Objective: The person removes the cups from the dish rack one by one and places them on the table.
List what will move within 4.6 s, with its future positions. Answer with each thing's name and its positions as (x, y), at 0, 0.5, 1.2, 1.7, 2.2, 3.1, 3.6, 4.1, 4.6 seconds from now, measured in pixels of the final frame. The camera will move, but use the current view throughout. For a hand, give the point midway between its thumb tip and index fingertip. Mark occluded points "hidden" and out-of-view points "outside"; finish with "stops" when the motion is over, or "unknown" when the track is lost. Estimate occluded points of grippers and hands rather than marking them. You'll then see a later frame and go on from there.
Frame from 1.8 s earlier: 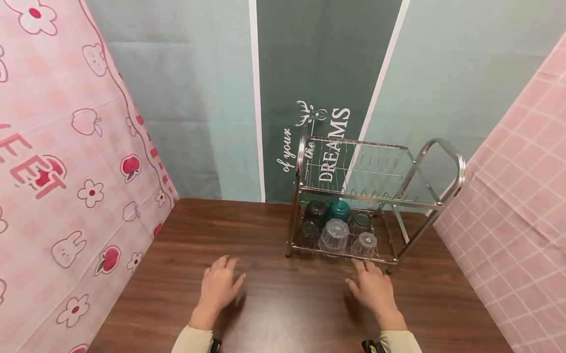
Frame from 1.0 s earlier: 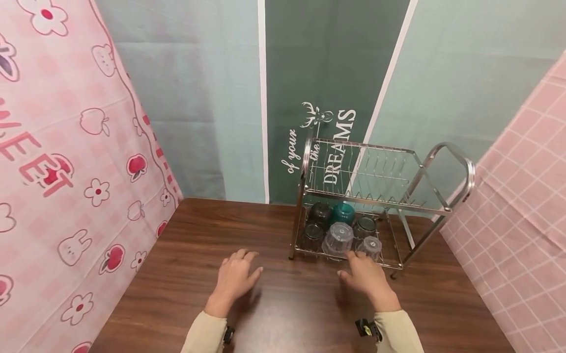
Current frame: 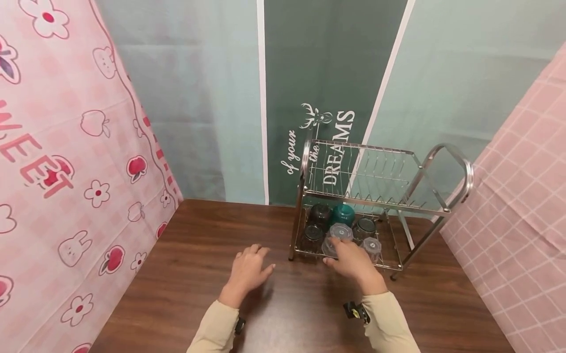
smoky gray glass cup: (312, 237) (312, 237) (312, 237) (312, 237) (304, 236) (308, 236) (306, 240) (306, 247) (292, 254)
left hand: (277, 259) (282, 261) (286, 263) (287, 263) (286, 264) (285, 257) stops
right hand: (333, 250) (321, 242) (311, 235) (308, 233) (309, 235) (314, 231) (318, 236) (318, 245) (312, 250)

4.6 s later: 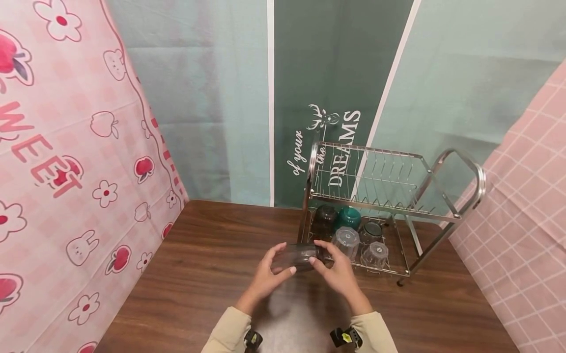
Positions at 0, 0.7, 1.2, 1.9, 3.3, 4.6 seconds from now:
smoky gray glass cup: (298, 258) (293, 259) (293, 257) (277, 246) (271, 239) (275, 234)
left hand: (295, 259) (291, 255) (288, 255) (280, 243) (280, 234) (284, 231)
right hand: (318, 253) (313, 255) (318, 255) (321, 250) (320, 232) (324, 212)

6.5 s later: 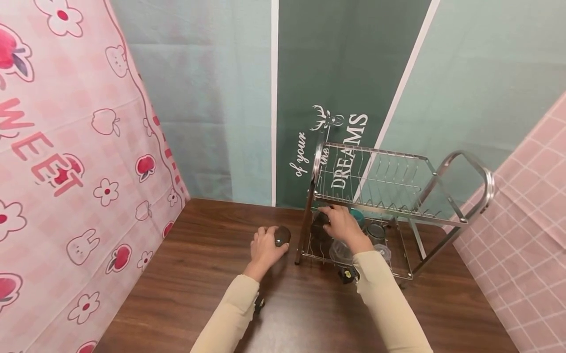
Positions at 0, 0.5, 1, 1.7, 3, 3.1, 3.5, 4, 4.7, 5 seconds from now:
dark brown glass cup: (320, 225) (320, 231) (321, 238) (318, 246) (306, 257) (306, 257) (305, 255) (296, 251) (280, 252) (271, 252)
left hand: (288, 237) (289, 241) (291, 248) (301, 258) (301, 259) (300, 259) (299, 256) (290, 249) (279, 247) (275, 247)
right hand: (328, 218) (329, 223) (330, 230) (328, 241) (327, 255) (327, 255) (326, 253) (326, 253) (336, 246) (341, 243)

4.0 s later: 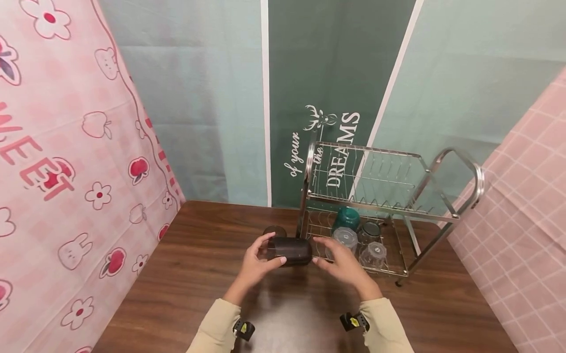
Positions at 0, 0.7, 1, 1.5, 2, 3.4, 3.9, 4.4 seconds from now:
dark brown glass cup: (290, 251) (274, 252) (266, 252) (253, 248) (252, 242) (254, 235) stops
left hand: (284, 249) (274, 247) (269, 247) (259, 243) (258, 238) (262, 231) (260, 231) (263, 239)
right hand: (320, 252) (330, 245) (336, 242) (342, 239) (342, 237) (342, 236) (343, 235) (344, 232)

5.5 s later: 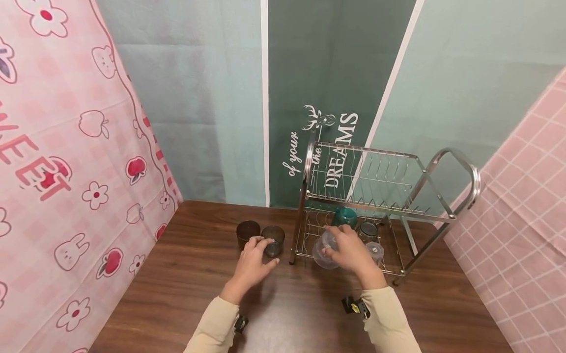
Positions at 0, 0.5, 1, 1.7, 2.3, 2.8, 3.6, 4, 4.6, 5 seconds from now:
large clear faceted cup: (326, 250) (319, 253) (309, 255) (300, 254) (296, 256) (290, 257) (278, 258) (271, 261) (260, 266) (252, 266)
left hand: (281, 253) (293, 259) (291, 259) (295, 256) (292, 254) (287, 256) (279, 254) (277, 259) (268, 262) (260, 262)
right hand: (331, 240) (323, 244) (319, 245) (319, 244) (317, 245) (315, 250) (315, 247) (323, 243) (336, 238) (339, 235)

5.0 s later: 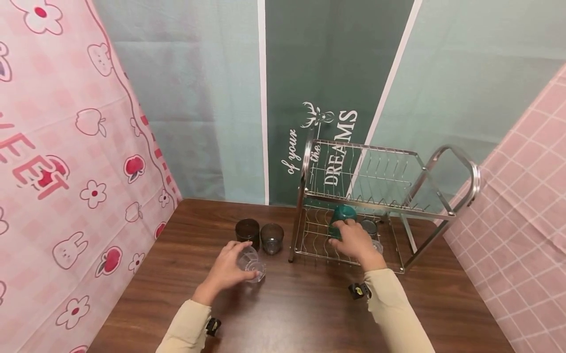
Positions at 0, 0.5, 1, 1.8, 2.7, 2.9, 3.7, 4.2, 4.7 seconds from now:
large clear faceted cup: (250, 265) (244, 261) (234, 256) (226, 245) (227, 238) stops
left hand: (259, 261) (253, 256) (243, 251) (233, 240) (233, 232) (234, 230) (233, 232) (231, 232) (238, 239)
right hand: (338, 233) (342, 228) (347, 220) (347, 214) stops

